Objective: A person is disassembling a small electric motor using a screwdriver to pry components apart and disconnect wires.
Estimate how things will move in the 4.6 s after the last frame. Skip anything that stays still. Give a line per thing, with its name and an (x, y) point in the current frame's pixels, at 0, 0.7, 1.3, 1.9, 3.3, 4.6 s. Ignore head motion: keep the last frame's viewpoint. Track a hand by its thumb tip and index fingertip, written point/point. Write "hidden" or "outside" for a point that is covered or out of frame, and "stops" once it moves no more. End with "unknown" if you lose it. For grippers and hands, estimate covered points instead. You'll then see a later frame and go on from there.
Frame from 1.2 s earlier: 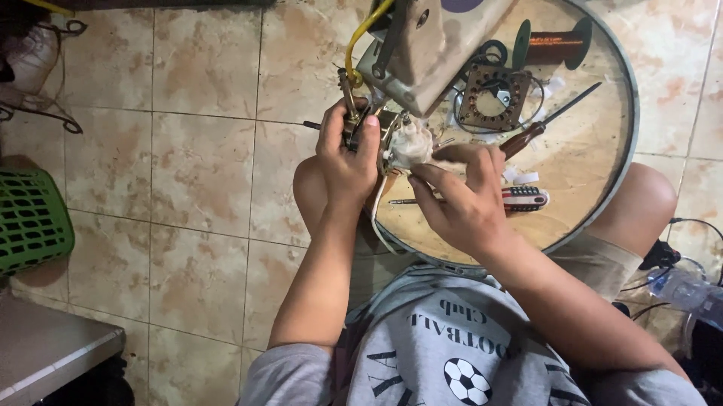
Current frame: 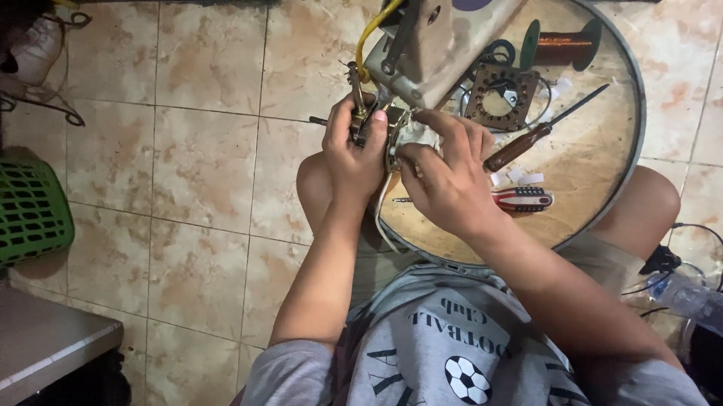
right hand: (400, 152)/(400, 149) (405, 154)/(402, 153) (403, 155)/(402, 150) (402, 156)/(404, 145) (407, 161)/(428, 111) (428, 173)/(446, 124)

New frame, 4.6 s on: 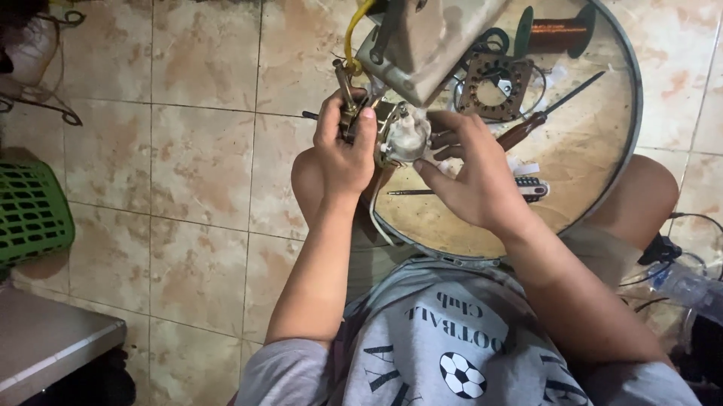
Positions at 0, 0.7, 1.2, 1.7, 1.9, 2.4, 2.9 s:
right hand: (421, 165)/(438, 115) (392, 161)/(417, 114) (396, 161)/(412, 112) (389, 168)/(407, 116) (390, 165)/(407, 114) stops

